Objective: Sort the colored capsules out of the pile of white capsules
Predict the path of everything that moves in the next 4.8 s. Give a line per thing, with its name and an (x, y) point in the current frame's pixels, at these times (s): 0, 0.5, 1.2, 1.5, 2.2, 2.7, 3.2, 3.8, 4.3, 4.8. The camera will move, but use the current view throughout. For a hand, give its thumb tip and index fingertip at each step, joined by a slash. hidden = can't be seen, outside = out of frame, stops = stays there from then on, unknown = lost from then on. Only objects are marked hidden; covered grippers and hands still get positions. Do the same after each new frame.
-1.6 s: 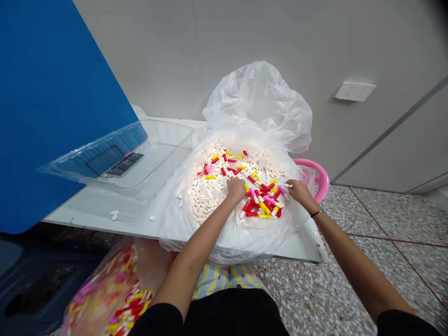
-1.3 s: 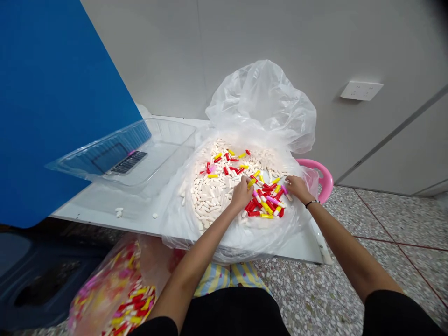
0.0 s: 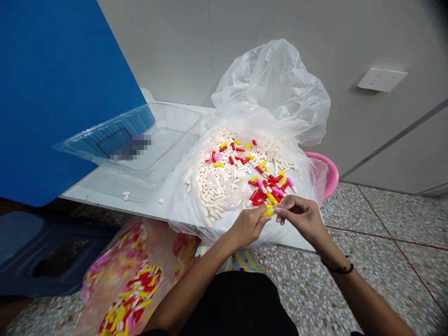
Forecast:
yellow capsule: (268, 212) (264, 185) hidden hidden hidden hidden hidden hidden hidden hidden
yellow capsule: hidden hidden (253, 192) (254, 201) (252, 216) (257, 200) hidden hidden hidden hidden
red capsule: hidden hidden hidden hidden hidden hidden hidden (247, 190) (227, 210) (223, 217)
left hand: (270, 217)/(269, 222) (256, 176)/(259, 176) (253, 183)/(249, 192) (253, 190)/(251, 202) (245, 200)/(245, 213) (253, 191)/(251, 197) (255, 188)/(256, 185) (252, 192)/(248, 189) (226, 211)/(229, 210) (222, 217)/(227, 220)
right hand: (277, 214)/(284, 215) (270, 189)/(272, 188) (286, 170)/(282, 169) (279, 171)/(278, 168) (262, 222)/(269, 226) (263, 202)/(266, 202) (281, 195)/(277, 192) (276, 196)/(270, 192) (245, 198)/(238, 196) (248, 212)/(241, 208)

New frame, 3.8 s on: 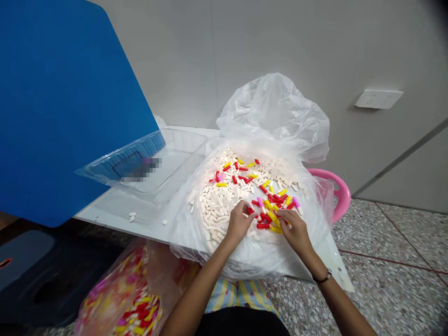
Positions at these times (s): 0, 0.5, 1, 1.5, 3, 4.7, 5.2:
red capsule: (251, 212) (230, 235) (225, 242) (218, 252) (236, 271) hidden hidden
left hand: (255, 214)/(252, 211) (229, 236)/(232, 234) (224, 243)/(229, 246) (217, 245)/(221, 257) (234, 265)/(228, 283) unknown
right hand: (281, 219)/(274, 215) (249, 221)/(241, 218) (252, 236)/(245, 232) (249, 236)/(247, 232) unknown

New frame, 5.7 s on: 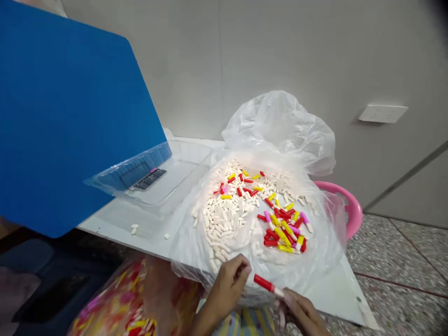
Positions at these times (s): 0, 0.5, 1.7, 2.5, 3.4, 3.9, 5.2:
yellow capsule: hidden (281, 248) (293, 226) (282, 263) (254, 276) (233, 230) (228, 230)
left hand: (249, 267)/(249, 278) (238, 238)/(241, 238) (240, 224)/(236, 222) (254, 249)/(256, 252) (233, 246)/(236, 266) (224, 229)/(224, 236) (262, 250)/(266, 249)
right hand: (284, 295)/(275, 312) (291, 242)/(287, 250) (297, 223)/(297, 216) (293, 257)/(302, 265) (260, 274)/(257, 271) (275, 239)/(272, 237) (300, 243)/(301, 236)

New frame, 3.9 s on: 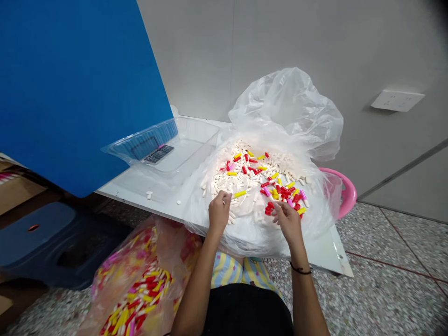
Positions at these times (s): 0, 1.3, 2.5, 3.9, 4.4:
red capsule: hidden (291, 206) (261, 217) (239, 196) (239, 196)
left hand: (230, 195)/(230, 201) (265, 208)/(267, 209) (251, 207)/(248, 222) (247, 204)/(244, 199) (256, 202)/(257, 216)
right hand: (275, 204)/(272, 204) (298, 203)/(299, 199) (267, 212)/(266, 220) (279, 195)/(280, 194) (278, 199)/(284, 196)

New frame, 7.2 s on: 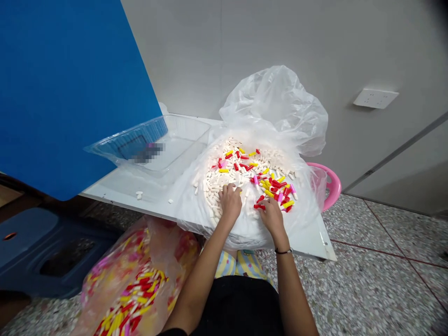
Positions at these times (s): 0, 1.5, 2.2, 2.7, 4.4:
red capsule: hidden (278, 198) (255, 202) (257, 204) (248, 206)
left hand: (238, 195)/(242, 192) (235, 195)/(234, 190) (250, 208)/(254, 203) (255, 205)/(254, 190) (228, 194)/(231, 196)
right hand: (263, 208)/(257, 205) (277, 196)/(280, 191) (252, 206)/(248, 197) (260, 201)/(258, 193) (252, 209)/(250, 205)

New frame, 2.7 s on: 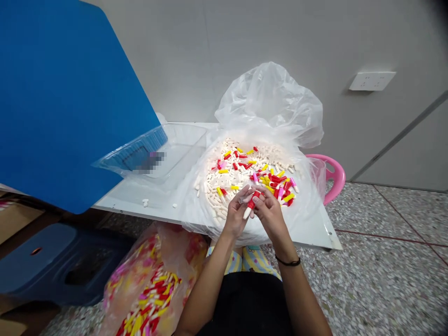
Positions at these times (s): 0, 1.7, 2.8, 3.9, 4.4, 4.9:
red capsule: (253, 201) (243, 202) (242, 207) hidden hidden hidden
pink capsule: hidden hidden hidden (277, 186) (293, 179) (261, 193)
left hand: (251, 202)/(249, 187) (224, 194)/(228, 195) (223, 192)/(228, 196) (232, 185)/(235, 179) (247, 177)/(250, 182) (244, 181)/(247, 190)
right hand: (254, 197)/(252, 189) (247, 206)/(245, 202) (245, 214)/(242, 208) (275, 190)/(276, 181) (285, 180)/(296, 179) (264, 198)/(264, 191)

